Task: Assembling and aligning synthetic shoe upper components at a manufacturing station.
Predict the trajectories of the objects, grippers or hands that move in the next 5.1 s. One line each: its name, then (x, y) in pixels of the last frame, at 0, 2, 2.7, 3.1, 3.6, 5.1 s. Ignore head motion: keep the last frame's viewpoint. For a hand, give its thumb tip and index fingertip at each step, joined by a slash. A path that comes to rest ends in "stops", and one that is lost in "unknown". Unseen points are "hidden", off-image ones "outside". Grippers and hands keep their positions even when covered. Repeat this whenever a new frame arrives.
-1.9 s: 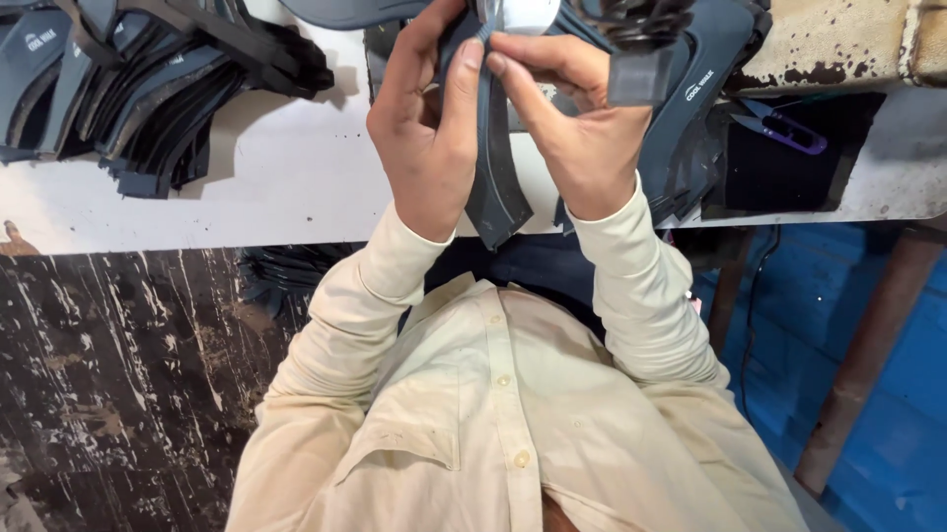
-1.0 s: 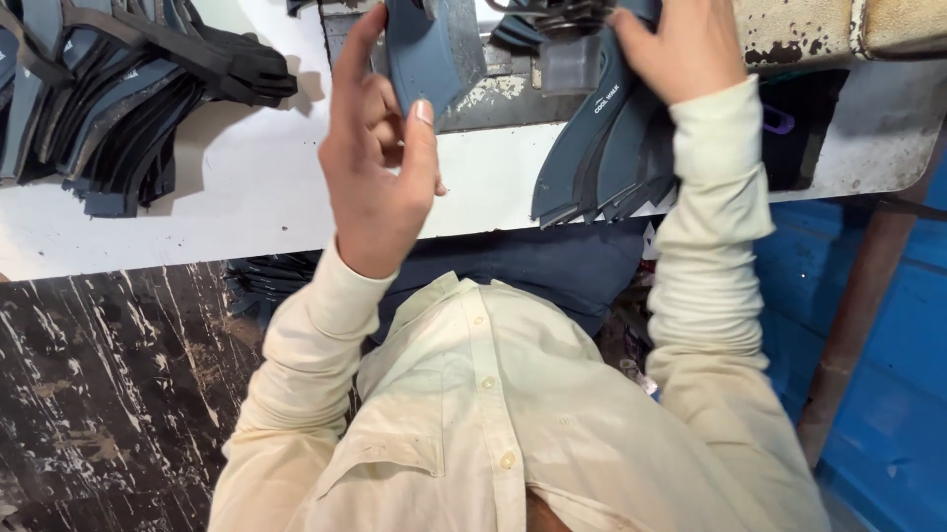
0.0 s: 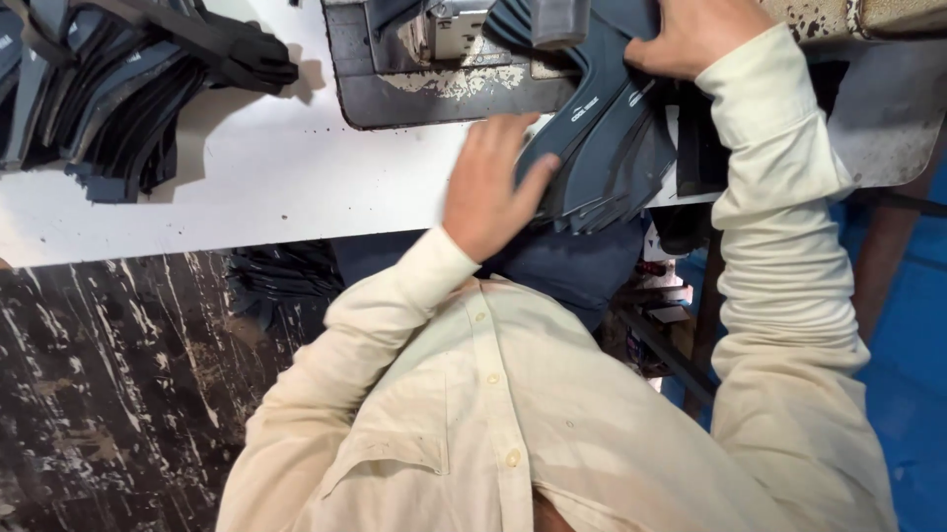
stack of blue-grey shoe upper pieces: (614, 96) (582, 122) (630, 48) stops
blue-grey shoe upper piece: hidden hidden (529, 135) (467, 130) (464, 117) (452, 80)
left hand: (548, 158)/(532, 115) (592, 208)/(555, 117) (492, 168)/(470, 104) (442, 95)/(402, 25) (426, 30)/outside (427, 51)/outside

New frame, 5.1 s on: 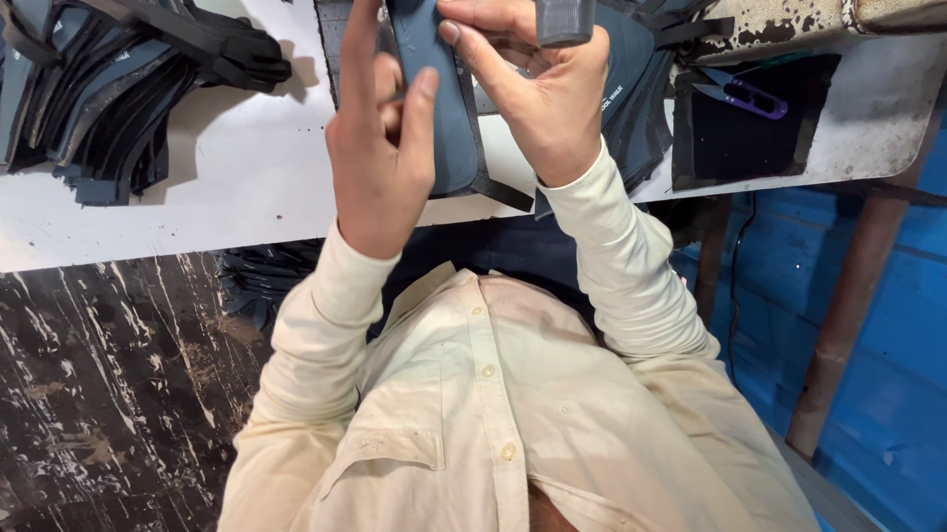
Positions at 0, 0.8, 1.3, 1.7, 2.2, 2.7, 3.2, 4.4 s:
blue-grey shoe upper piece: (447, 111) (437, 113) (444, 108) (443, 107) (445, 109) (448, 102) (456, 113) (427, 17)
left hand: (421, 81)/(360, 3) (427, 142)/(382, 73) (430, 142)/(386, 71) (431, 142)/(382, 67) (434, 142)/(387, 68) (437, 142)/(391, 68) (444, 151)/(395, 72) outside
right hand: (459, 36)/(453, 3) (611, 44)/(616, 33) unknown

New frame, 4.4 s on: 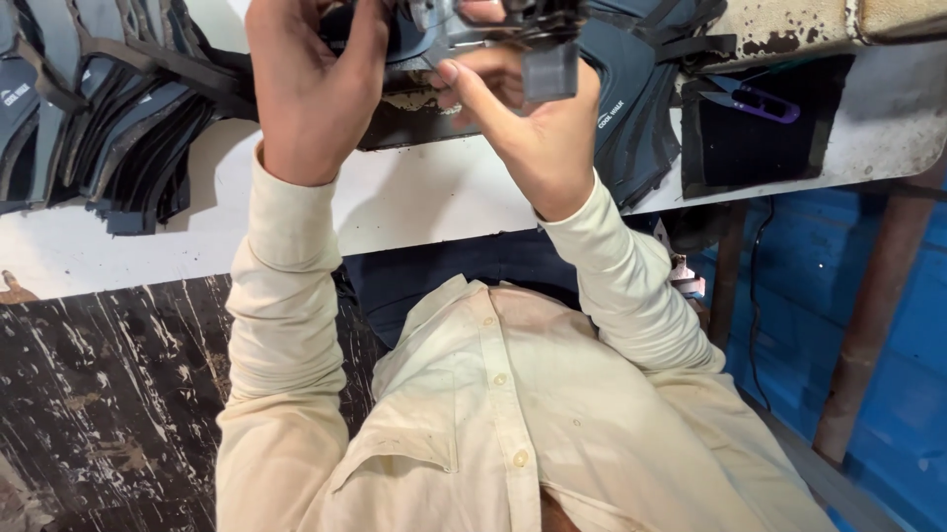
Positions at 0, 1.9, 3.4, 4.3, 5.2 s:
blue-grey shoe upper piece: (414, 41) (400, 23) (405, 88) (374, 45) hidden
blue-grey shoe upper piece: hidden hidden hidden (464, 178) (430, 143)
left hand: outside (386, 6)/(363, 22) (420, 165)/(354, 91) (425, 157)/(382, 94) (425, 163)/(353, 87)

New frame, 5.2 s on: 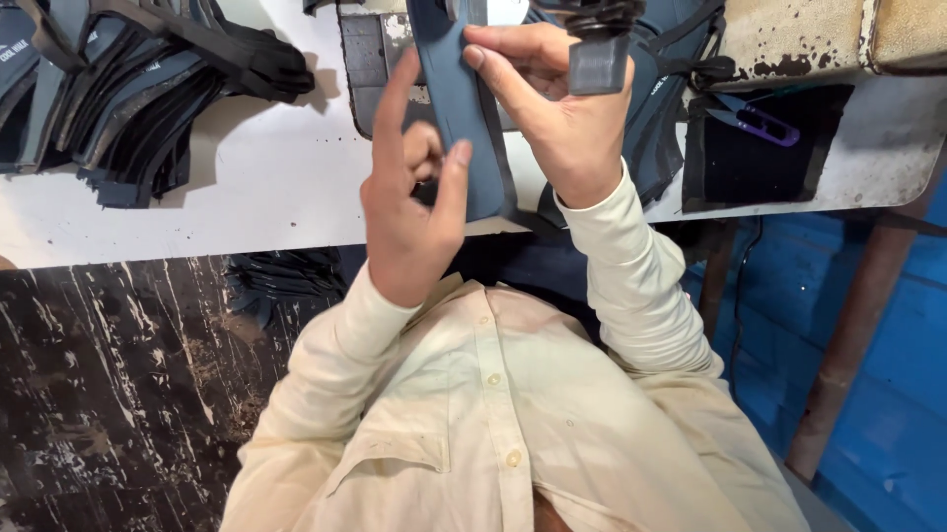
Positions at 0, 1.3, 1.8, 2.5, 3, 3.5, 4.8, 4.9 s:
blue-grey shoe upper piece: (466, 126) (455, 25) (442, 14) (446, 7) (451, 36) (459, 90) (436, 15) (436, 15)
blue-grey shoe upper piece: hidden hidden hidden hidden hidden hidden (551, 148) (503, 149)
left hand: (459, 145)/(400, 63) (437, 4)/(423, 2) outside (422, 6)/(380, 12) (440, 10)/(436, 3) (452, 73)/(412, 17) (454, 102)/(431, 30) (486, 140)/(439, 56)
right hand: (484, 55)/(478, 25) (572, 55)/(588, 29) unknown

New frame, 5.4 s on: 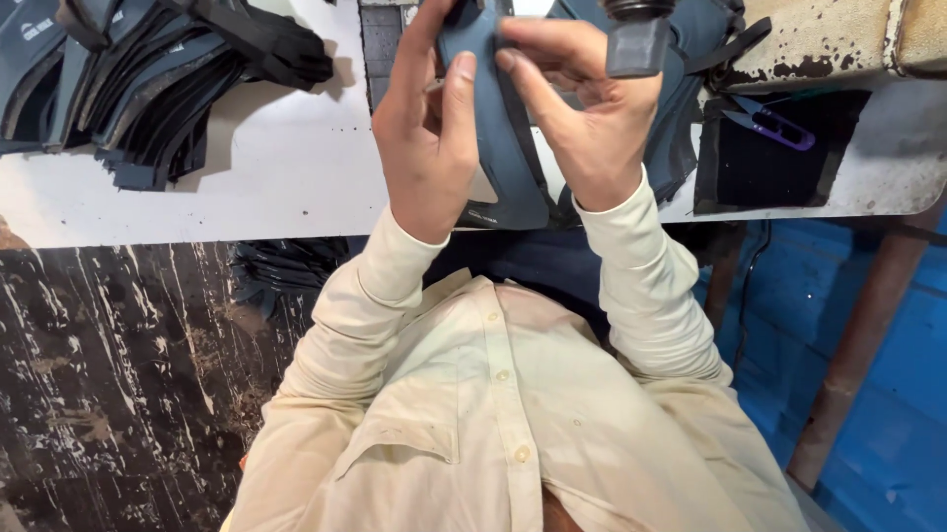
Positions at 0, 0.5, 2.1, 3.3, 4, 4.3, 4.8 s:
blue-grey shoe upper piece: (496, 133) (480, 107) (473, 21) (458, 27) (477, 90) (484, 96) (462, 43)
left hand: (464, 65)/(442, 11) (467, 147)/(426, 67) outside (456, 4)/outside (487, 115)/(431, 44) (489, 183)/(434, 100) (441, 92)/(406, 5)
right hand: (511, 61)/(517, 21) (503, 57)/(498, 28) outside (645, 153)/(657, 94) (506, 56)/(503, 30) (509, 56)/(507, 33) (633, 80)/(659, 43)

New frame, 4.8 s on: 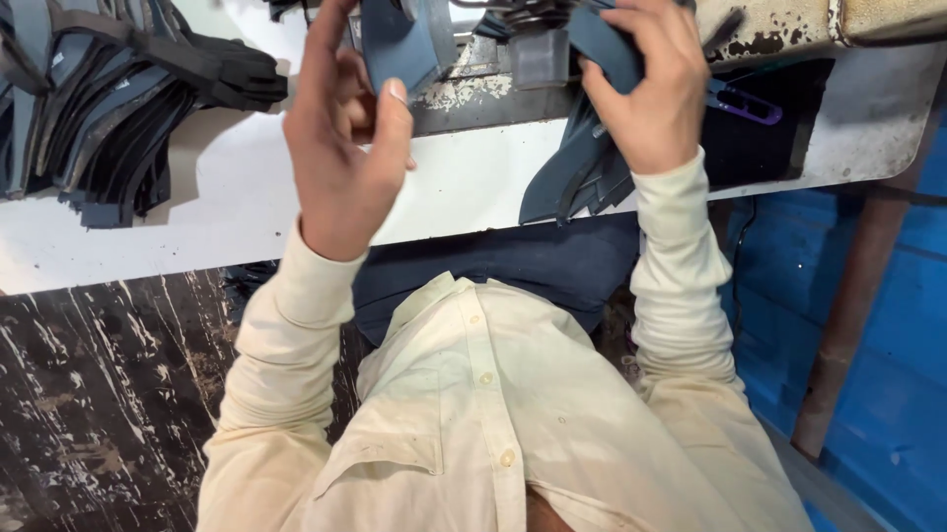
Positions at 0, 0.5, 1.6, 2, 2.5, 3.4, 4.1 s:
blue-grey shoe upper piece: (402, 44) (389, 18) hidden hidden hidden hidden hidden
blue-grey shoe upper piece: (607, 47) (454, 139) (421, 104) (412, 57) (418, 32) (424, 34) (406, 30)
left hand: (391, 95)/(341, 10) (416, 130)/(371, 59) (407, 127)/(360, 49) (386, 30)/(366, 20) (399, 14)/(388, 3) (412, 29)/outside (400, 6)/(393, 11)
right hand: (592, 66)/(613, 27) (463, 198)/(506, 149) (455, 59)/(447, 31) (451, 57)/(444, 32) (532, 43)/(542, 15) (916, 137)/(916, 123) (640, 164)/(672, 92)

